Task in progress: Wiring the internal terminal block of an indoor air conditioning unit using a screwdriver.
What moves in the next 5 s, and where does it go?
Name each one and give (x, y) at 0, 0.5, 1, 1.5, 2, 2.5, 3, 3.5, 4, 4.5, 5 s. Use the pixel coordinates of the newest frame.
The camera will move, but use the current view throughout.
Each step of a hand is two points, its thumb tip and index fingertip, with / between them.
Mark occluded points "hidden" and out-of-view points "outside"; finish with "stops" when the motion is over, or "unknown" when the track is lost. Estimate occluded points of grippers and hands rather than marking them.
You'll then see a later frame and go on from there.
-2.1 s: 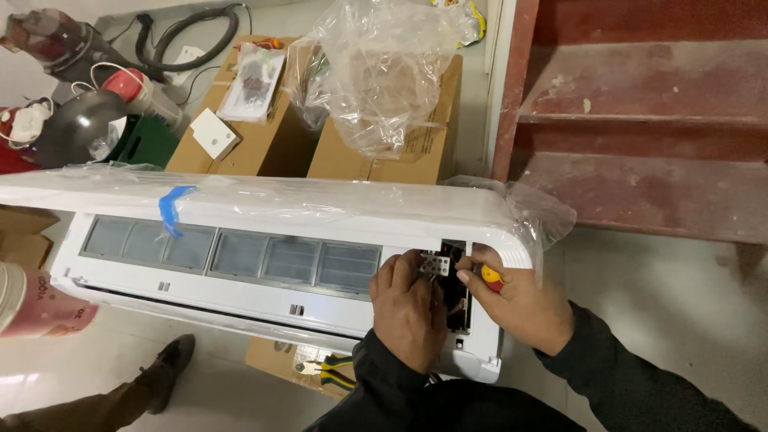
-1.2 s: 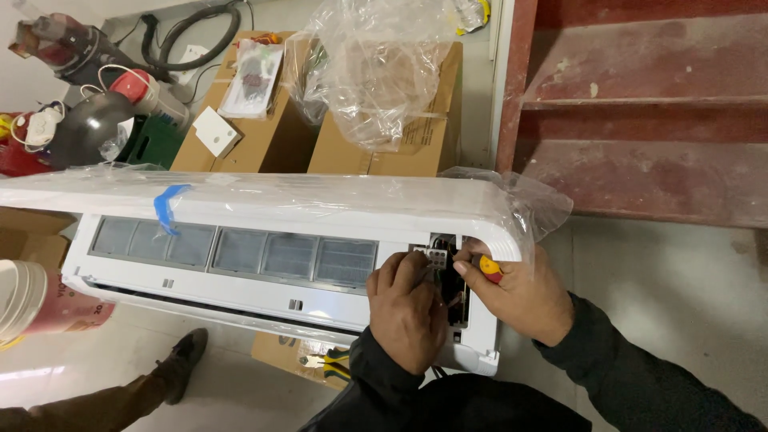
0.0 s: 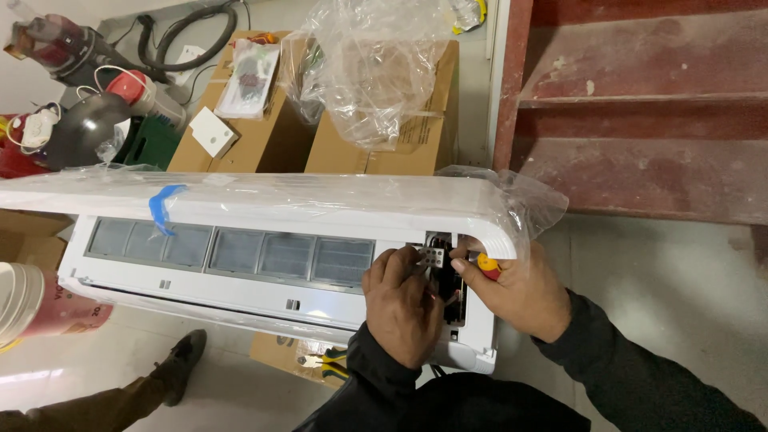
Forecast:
red and yellow screwdriver: (487, 265) (488, 266) (480, 264) (464, 284) (430, 231) (378, 267) (375, 264) (386, 266) (400, 264) (408, 263) (382, 280)
white air conditioner front cover: (271, 197) (271, 197) (271, 197) (264, 202) (257, 161) (247, 177) (244, 171) (244, 173) (249, 175) (249, 173) (242, 178)
left hand: (434, 300)/(428, 279) (434, 299)/(428, 282) (434, 299)/(431, 282) (433, 292)/(432, 279) (430, 297)/(427, 289) (428, 299)/(423, 296) (427, 302)/(423, 294) stops
right hand: (459, 264)/(462, 246) (460, 265)/(462, 248) (458, 268)/(462, 254) (442, 287)/(437, 264) (390, 236)/(406, 226) (354, 255)/(338, 246) (371, 262)/(365, 237) (387, 292)/(374, 244) (404, 284)/(400, 251) (406, 295)/(414, 250) (386, 302)/(373, 259)

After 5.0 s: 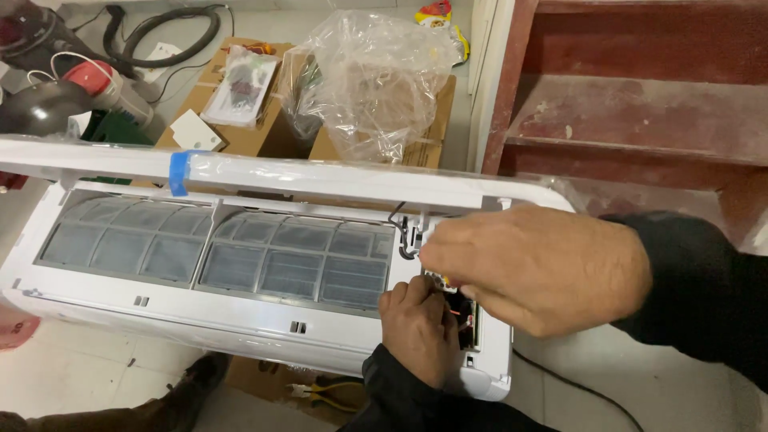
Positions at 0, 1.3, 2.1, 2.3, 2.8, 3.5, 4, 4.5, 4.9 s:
red and yellow screwdriver: (450, 282) (457, 264) (465, 269) (460, 282) (470, 249) (466, 255) (464, 272) (461, 248) (455, 276)
right hand: (455, 305)/(440, 260) (460, 292)/(473, 256) (455, 300)/(467, 248) (472, 307)/(450, 259) (466, 303)/(460, 272) (465, 313)/(470, 274) (463, 295)/(473, 264) (456, 290)/(464, 267) (463, 292)/(476, 273)

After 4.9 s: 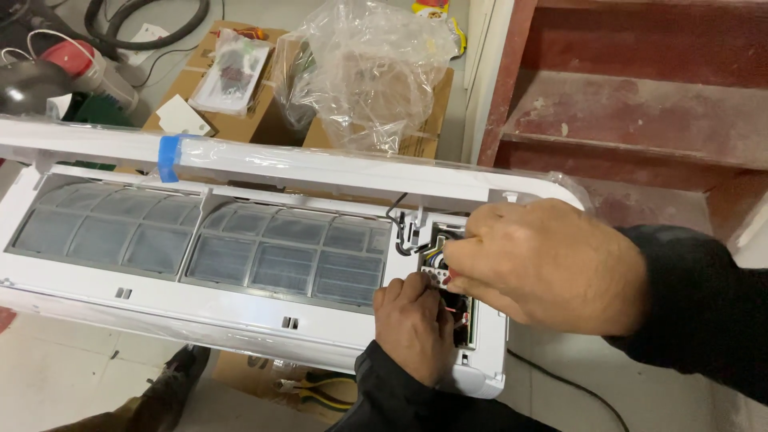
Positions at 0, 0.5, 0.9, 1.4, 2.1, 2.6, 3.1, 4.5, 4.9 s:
red and yellow screwdriver: (451, 275) (453, 278) (457, 279) (453, 285) (453, 289) (679, 293) (505, 335) (528, 330) (532, 325)
white air conditioner front cover: (280, 162) (280, 166) (280, 162) (275, 181) (275, 172) (277, 196) stops
right hand: (459, 291)/(473, 272) (465, 297)/(465, 276) (472, 296)/(462, 264) (474, 306)/(465, 288) (462, 307)/(446, 287) (612, 277)/(625, 237) (480, 326)/(491, 306) (474, 298)/(477, 285) (472, 298)/(468, 277)

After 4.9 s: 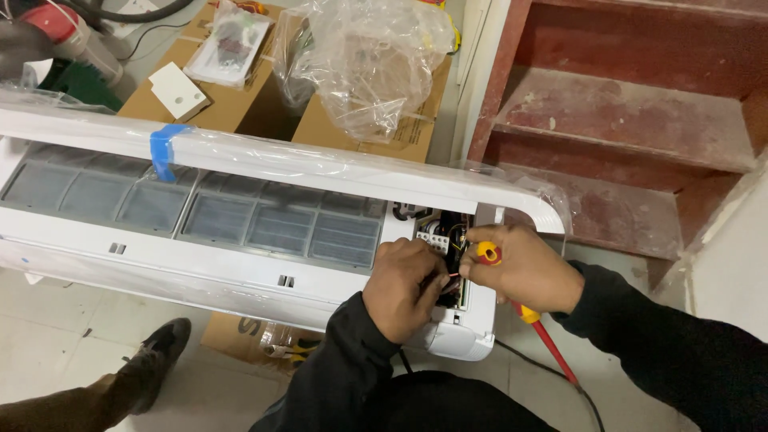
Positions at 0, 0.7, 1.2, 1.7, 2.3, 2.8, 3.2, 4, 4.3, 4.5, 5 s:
red and yellow screwdriver: (518, 300) (519, 282) (508, 278) (496, 275) (488, 299) (482, 298) (481, 298) hidden hidden hidden (486, 293)
right hand: (462, 273)/(459, 254) (475, 281)/(470, 260) (471, 285)/(474, 278) (473, 290)/(474, 278) (460, 278)/(473, 279) (455, 276)/(469, 276) (455, 275)/(469, 276) (460, 276)/(467, 280) (464, 279)/(472, 276) (466, 282)/(466, 280) (463, 275)/(469, 276)

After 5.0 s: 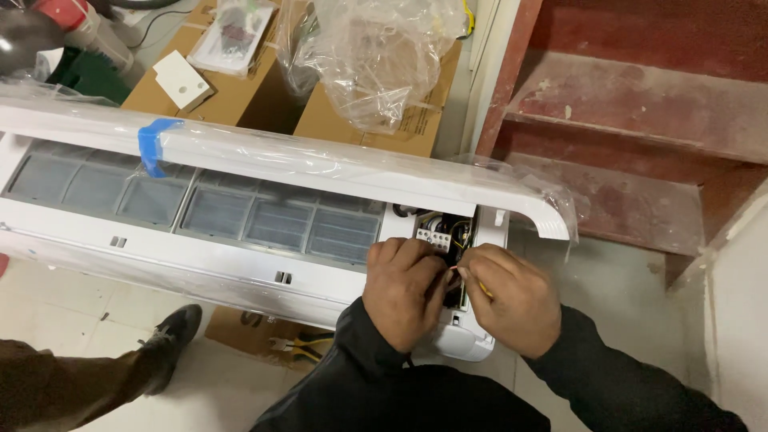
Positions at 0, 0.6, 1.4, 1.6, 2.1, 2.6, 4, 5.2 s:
red and yellow screwdriver: (486, 290) (520, 260) (501, 281) (479, 263) (469, 250) (469, 247) hidden hidden
thin red wire: (454, 268) (442, 259) (428, 249) (429, 234) (433, 242) (434, 246) (436, 237) (446, 239)
black power cable: (417, 353) (417, 353) (417, 353) (417, 353) (417, 353) (417, 353) (556, 358) (538, 335)
left hand: (447, 278)/(446, 268) (446, 273)/(438, 264) (423, 259)/(423, 264) (425, 243)/(421, 244) (426, 275)/(428, 241) (427, 274)/(429, 245) (429, 245)/(427, 242) (441, 253)/(437, 244)
right hand: (463, 272)/(469, 273) (491, 259)/(493, 235) (470, 278)/(471, 258) (452, 266)/(458, 242) (436, 254)/(447, 214) (439, 249)/(451, 229) (432, 346)/(434, 328) (438, 349)/(439, 338)

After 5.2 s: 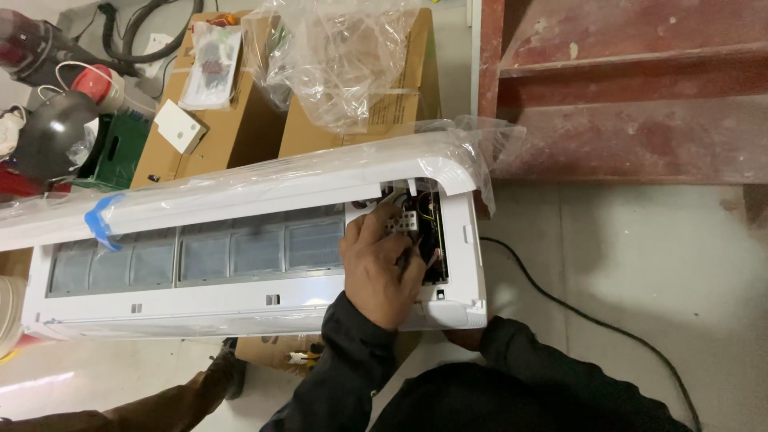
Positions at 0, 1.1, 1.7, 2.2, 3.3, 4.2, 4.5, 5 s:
red and yellow screwdriver: hidden (535, 217) (502, 224) (516, 245) hidden hidden hidden hidden
black power cable: (576, 311) (575, 344) (575, 344) (575, 344) (581, 311) (582, 307) (583, 310) (587, 311)
left hand: (413, 256)/(409, 248) (421, 263)/(415, 256) (417, 260)/(413, 247) (416, 246)/(416, 242) (413, 240)/(410, 238) (420, 241)/(413, 237) (418, 237)/(416, 231) (421, 249)/(419, 228)
right hand: (469, 338)/(470, 326) (439, 267)/(436, 260) (464, 231)/(461, 212) (471, 202)/(479, 192) (419, 346)/(434, 347) (420, 354)/(418, 334) (420, 362)/(422, 347) (424, 345)/(426, 334)

